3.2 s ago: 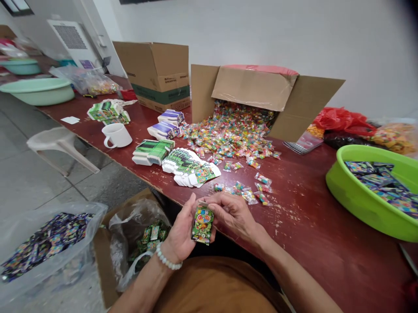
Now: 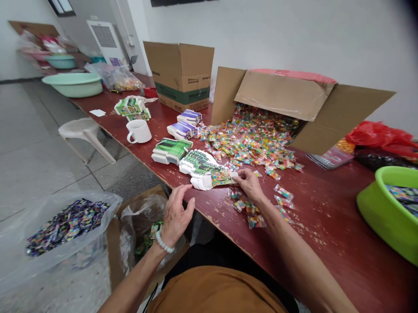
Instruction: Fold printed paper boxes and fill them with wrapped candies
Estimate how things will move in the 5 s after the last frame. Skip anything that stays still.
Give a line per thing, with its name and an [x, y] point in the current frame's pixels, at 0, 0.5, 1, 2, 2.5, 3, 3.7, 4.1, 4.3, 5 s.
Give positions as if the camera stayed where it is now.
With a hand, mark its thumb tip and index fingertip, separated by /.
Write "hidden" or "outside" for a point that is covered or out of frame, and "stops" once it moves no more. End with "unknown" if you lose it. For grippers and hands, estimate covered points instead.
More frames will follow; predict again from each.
green printed paper box: [222, 177] [224, 186] [223, 193] [236, 212] [239, 221] [239, 226] [233, 216] [235, 208] [234, 207] [236, 226]
left hand: [192, 198]/[193, 186] [221, 176]/[217, 182] [227, 181]/[236, 194] [242, 211]/[256, 219] [245, 226]/[260, 227] [255, 235]/[255, 238] [249, 213]/[245, 212] [239, 211]/[225, 187] [239, 210]/[227, 188] [241, 208]/[233, 203]
right hand: [233, 177]/[236, 177] [240, 181]/[242, 184] [240, 180]/[240, 180] [246, 185]/[244, 186] [248, 190]/[247, 185] [247, 214]/[247, 213] [246, 201]/[247, 209] [246, 197]/[248, 185] [244, 200]/[242, 189] [245, 205]/[246, 208]

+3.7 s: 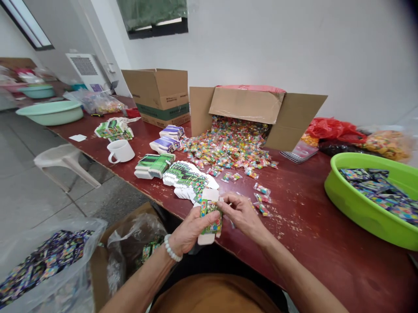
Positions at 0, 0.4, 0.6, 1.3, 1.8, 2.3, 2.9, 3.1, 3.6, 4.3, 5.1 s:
green printed paper box: [210, 217] [212, 210] [211, 209] [212, 226] [209, 229] [208, 229] [199, 258] [181, 273] [205, 231] stops
small clear candy packet: [263, 198] [263, 198] [263, 198] [263, 198] [263, 198] [263, 198] [262, 197] [264, 197] [217, 216] hidden hidden
left hand: [220, 212]/[221, 213] [214, 212]/[201, 193] [213, 211]/[204, 193] [215, 209]/[210, 206] [205, 200]/[219, 201] [208, 203]/[218, 200] [203, 249]/[206, 234] [180, 275]/[188, 259] [212, 234]/[215, 221] [204, 210]/[218, 217] [202, 204]/[215, 205]
right hand: [218, 201]/[221, 209] [219, 198]/[222, 187] [218, 201]/[217, 192] [218, 205]/[220, 209] [214, 209]/[215, 212] [212, 216]/[212, 218] [263, 198]/[265, 198] [263, 199]/[268, 202] [219, 209]/[215, 209] [211, 213]/[211, 205] [208, 213]/[209, 220]

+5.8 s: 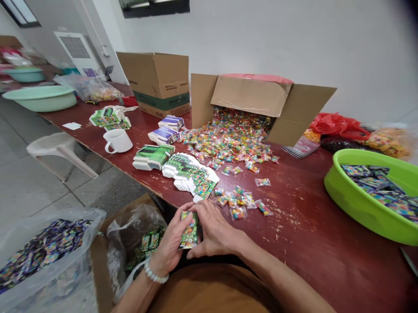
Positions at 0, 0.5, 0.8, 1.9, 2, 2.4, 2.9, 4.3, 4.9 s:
green printed paper box: [205, 188] [203, 188] [202, 191] [202, 219] [202, 219] [204, 213] [209, 208] [209, 218] [211, 219]
left hand: [192, 212]/[193, 203] [194, 206]/[190, 197] [200, 203]/[191, 193] [216, 232]/[215, 230] [216, 232]/[215, 230] [222, 218]/[218, 219] [209, 207]/[197, 190] [207, 195]/[215, 191] [209, 196]/[217, 192]
right hand: [193, 247]/[189, 210] [204, 196]/[211, 181] [208, 188]/[212, 182] [211, 212]/[211, 213] [211, 214]/[212, 215] [211, 205]/[212, 197] [215, 196]/[219, 187] [214, 201]/[214, 205] [214, 205]/[214, 208]

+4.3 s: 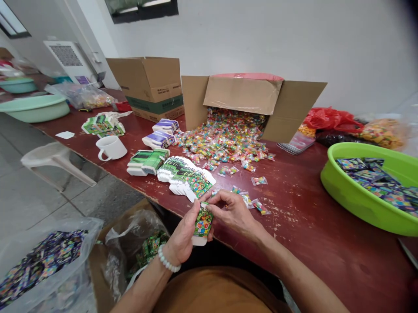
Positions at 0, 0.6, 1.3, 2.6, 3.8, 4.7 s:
green printed paper box: [202, 223] [204, 224] [188, 258] [201, 225] [201, 229] [189, 224]
small clear candy packet: [259, 181] [259, 181] [255, 182] [211, 198] hidden hidden
left hand: [200, 199]/[210, 194] [203, 200]/[212, 195] [191, 260]/[191, 243] [199, 205]/[212, 206] [195, 200]/[209, 197] [189, 202]/[196, 196]
right hand: [208, 205]/[209, 209] [208, 209]/[208, 212] [254, 178]/[257, 178] [214, 200]/[212, 199] [204, 210]/[202, 214] [195, 237]/[186, 205]

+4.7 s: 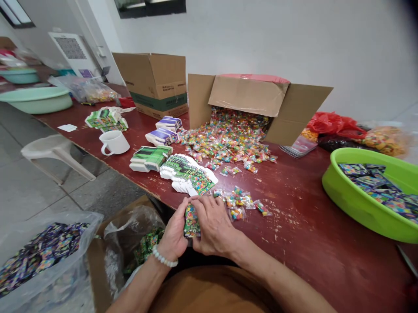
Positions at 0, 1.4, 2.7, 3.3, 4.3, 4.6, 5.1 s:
green printed paper box: [202, 183] [195, 217] [200, 224] [198, 214] [209, 220] stops
left hand: [192, 199]/[199, 194] [196, 218]/[213, 216] [205, 226]/[217, 227] [215, 216]/[215, 222] [209, 202]/[209, 201] [208, 199]/[205, 192] [204, 195]/[220, 208]
right hand: [197, 234]/[190, 202] [205, 193]/[208, 191] [211, 215]/[209, 213] [211, 207]/[209, 196] [214, 196]/[217, 196] [214, 197]/[215, 200] [212, 197]/[212, 200]

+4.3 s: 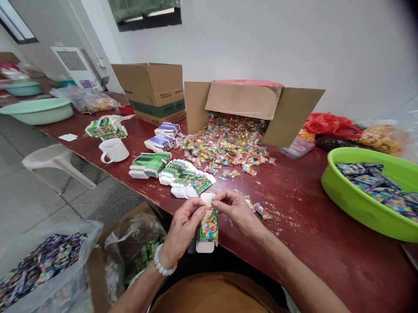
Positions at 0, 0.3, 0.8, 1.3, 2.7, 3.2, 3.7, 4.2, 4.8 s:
green printed paper box: [208, 226] [206, 225] [208, 224] [209, 230] [204, 218] [215, 236] [214, 223] [211, 231] [208, 230]
small clear candy packet: [263, 211] [263, 211] [263, 211] [263, 211] [247, 198] [219, 210] [218, 207] hidden hidden
left hand: [207, 208]/[207, 207] [206, 205]/[204, 198] [202, 201]/[219, 213] [212, 206]/[217, 199] [212, 223]/[204, 221] [225, 240]/[224, 222] [225, 234]/[224, 209] [213, 207]/[223, 212] [205, 200]/[221, 200]
right hand: [212, 202]/[215, 201] [212, 203]/[214, 206] [211, 203]/[210, 206] [212, 215]/[210, 215] [234, 201]/[235, 197] [224, 208]/[219, 203] [222, 202]/[220, 200] [216, 212]/[214, 206] [212, 212]/[215, 218]

